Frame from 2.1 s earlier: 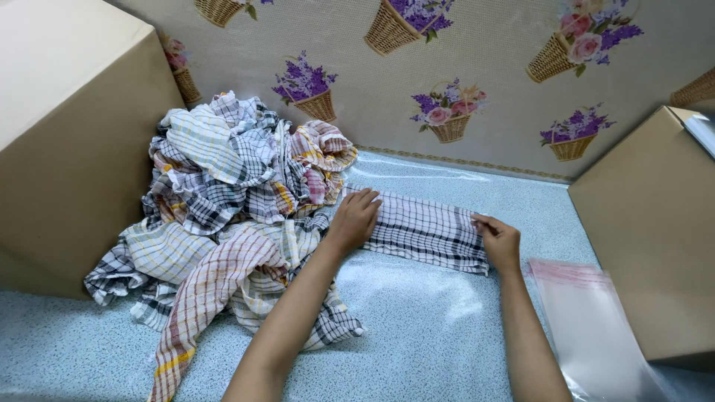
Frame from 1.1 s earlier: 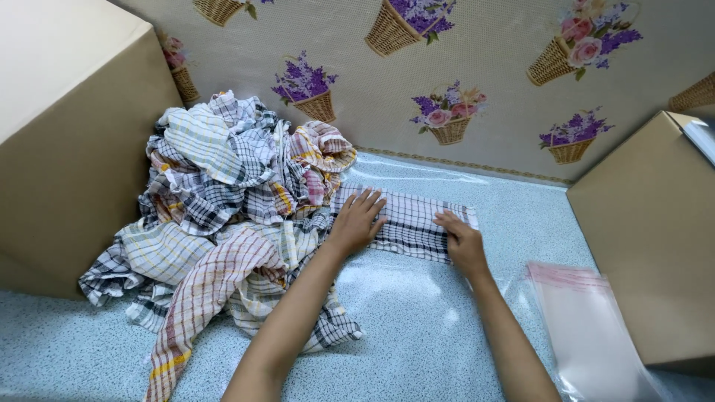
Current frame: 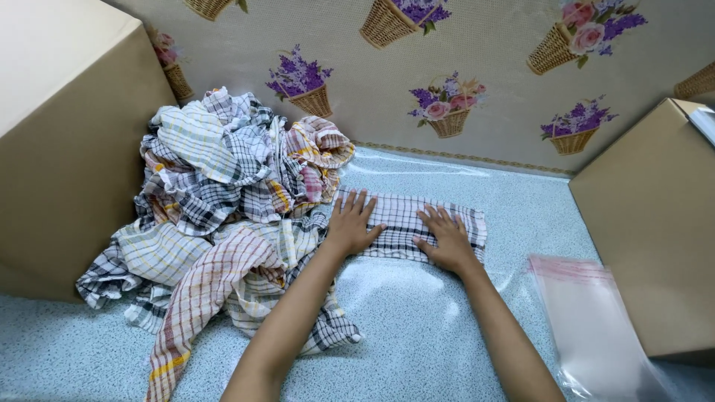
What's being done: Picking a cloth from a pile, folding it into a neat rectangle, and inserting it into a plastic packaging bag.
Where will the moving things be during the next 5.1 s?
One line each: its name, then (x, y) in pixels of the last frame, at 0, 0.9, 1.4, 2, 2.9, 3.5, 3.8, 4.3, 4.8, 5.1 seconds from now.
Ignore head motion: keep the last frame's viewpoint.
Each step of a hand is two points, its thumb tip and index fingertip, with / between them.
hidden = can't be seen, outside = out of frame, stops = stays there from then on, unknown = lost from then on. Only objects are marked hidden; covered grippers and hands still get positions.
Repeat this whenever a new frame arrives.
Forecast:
black and white plaid cloth: (407, 227) (410, 232) (401, 231) (405, 232) (402, 230) (405, 233) (409, 234) (400, 234) (394, 232) (392, 233)
left hand: (387, 226)/(376, 201) (391, 222)/(377, 197) (439, 254)/(433, 221) (429, 258)/(424, 218) (435, 263)/(432, 218) (443, 269)/(433, 211) (455, 272)/(440, 212) (416, 216)/(419, 207) (410, 211)/(413, 201) (413, 217)/(415, 210)
right hand: (410, 240)/(417, 215) (443, 222)/(460, 214) (442, 223)/(459, 214) (427, 230)/(437, 216) (468, 226)/(473, 226) (470, 252)/(462, 234) (472, 245)/(473, 208) (442, 250)/(441, 213) (416, 257)/(418, 219) (418, 256)/(415, 224)

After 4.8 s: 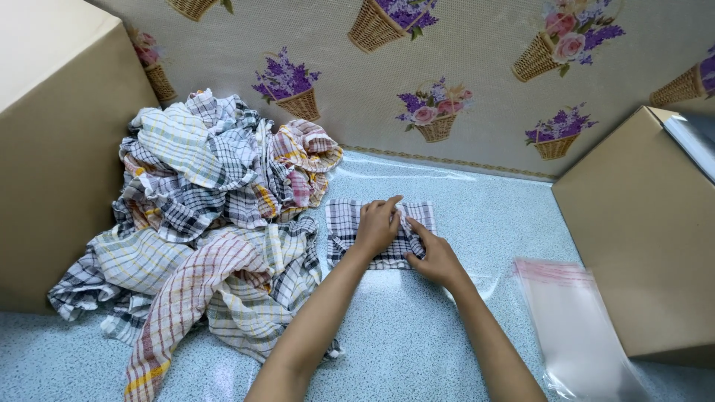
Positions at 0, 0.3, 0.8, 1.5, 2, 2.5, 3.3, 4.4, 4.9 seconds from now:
black and white plaid cloth: (382, 234) (381, 235) (381, 235) (379, 234) (379, 234) (382, 237) (381, 237) (396, 233) (399, 235)
left hand: (398, 213)/(401, 203) (401, 219)/(403, 212) (400, 221)/(401, 213) (401, 223)/(398, 213) (405, 237)/(398, 211) (405, 250)/(403, 218) (405, 241)/(401, 216) (340, 212)/(339, 207) (389, 218)/(378, 203)
right hand: (405, 259)/(406, 221) (406, 258)/(404, 226) (414, 265)/(406, 255) (400, 261)/(407, 249) (387, 260)/(407, 227) (415, 254)/(422, 221) (388, 267)/(409, 233) (389, 253)/(405, 225) (381, 251)/(397, 227)

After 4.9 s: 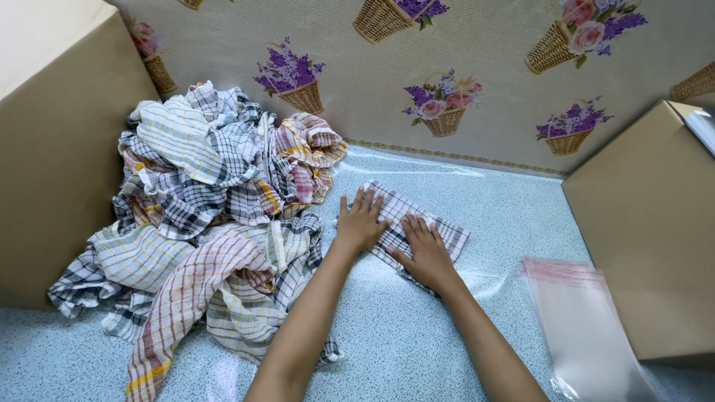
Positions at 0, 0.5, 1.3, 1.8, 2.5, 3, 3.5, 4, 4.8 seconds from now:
black and white plaid cloth: (402, 232) (403, 234) (405, 244) (406, 248) (400, 244) (403, 243) (405, 243) (406, 244) (415, 244)
left hand: (393, 215)/(382, 199) (359, 198)/(348, 191) (362, 224)/(369, 224) (356, 234)/(361, 234) (341, 227)/(351, 225) (356, 224)/(364, 223) (362, 226)/(361, 230) (354, 227)/(362, 209) (391, 245)/(415, 224)
right hand: (384, 249)/(400, 224) (385, 248)/(402, 223) (383, 254)/(397, 222) (379, 265)/(396, 223) (378, 267)/(398, 222) (380, 264)/(402, 222) (373, 260)/(399, 223) (371, 267)/(400, 223) (407, 273)/(420, 241)

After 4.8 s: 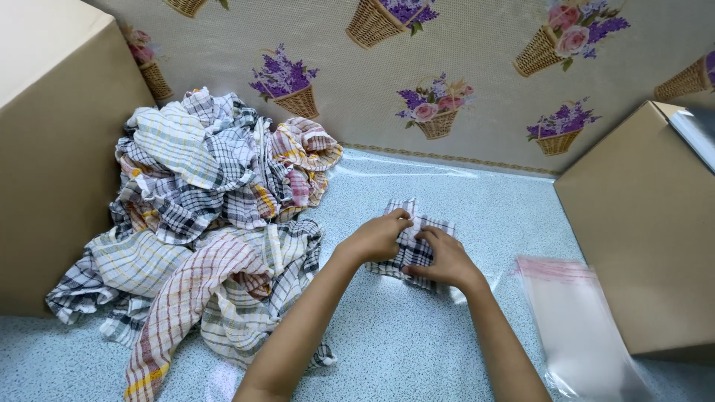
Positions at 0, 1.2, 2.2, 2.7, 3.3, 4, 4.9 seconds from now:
left hand: (388, 245)/(411, 224) (403, 251)/(414, 234) (400, 262)/(415, 238) (401, 261)/(413, 239) (401, 261)/(412, 241) (401, 270)/(414, 240) (419, 280)/(410, 226)
right hand: (403, 273)/(416, 241) (406, 273)/(418, 269) (409, 269)/(421, 263) (410, 263)/(411, 259) (406, 270)/(409, 265) (412, 272)/(408, 268) (419, 250)/(421, 245)

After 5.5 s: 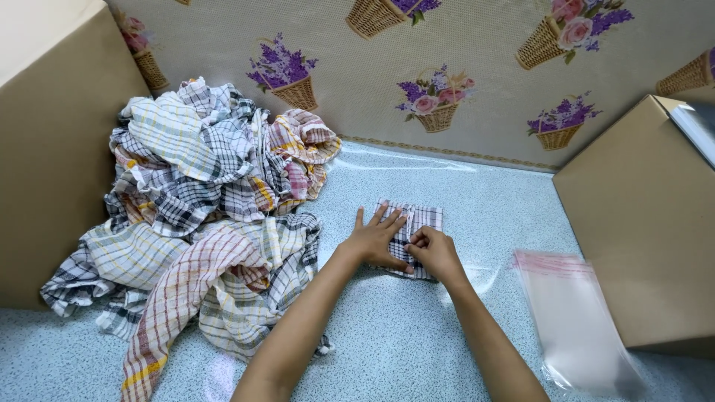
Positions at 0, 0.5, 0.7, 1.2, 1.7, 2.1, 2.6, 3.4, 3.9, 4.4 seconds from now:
left hand: (416, 272)/(406, 219) (417, 272)/(404, 216) (418, 270)/(404, 215) (395, 265)/(383, 211) (379, 220)/(383, 211) (375, 213)/(376, 214) (377, 221)/(382, 217) (377, 213)/(375, 216) (404, 229)/(403, 214) (399, 225)/(392, 206)
right hand: (408, 251)/(410, 245) (413, 254)/(404, 221) (415, 252)/(408, 215) (417, 251)/(414, 213) (419, 249)/(399, 230) (408, 239)/(408, 235) (408, 238)/(413, 241) stops

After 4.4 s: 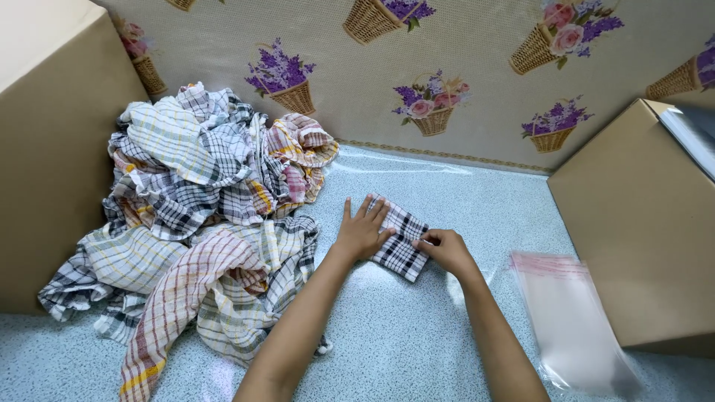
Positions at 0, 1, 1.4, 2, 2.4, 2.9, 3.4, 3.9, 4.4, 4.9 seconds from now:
left hand: (397, 227)/(389, 208) (416, 268)/(402, 218) (407, 254)/(398, 219) (389, 229)/(387, 210) (389, 226)/(382, 205) (374, 213)/(373, 199) (375, 223)/(381, 216) (385, 221)/(392, 209) (387, 224)/(384, 207) (391, 228)/(383, 209)
right hand: (413, 249)/(415, 246) (408, 236)/(408, 221) (403, 235)/(410, 219) (385, 247)/(391, 225) (382, 251)/(395, 221) (394, 236)/(399, 216) (383, 246)/(388, 224) (401, 230)/(396, 221) (386, 242)/(395, 221) (386, 242)/(396, 222)

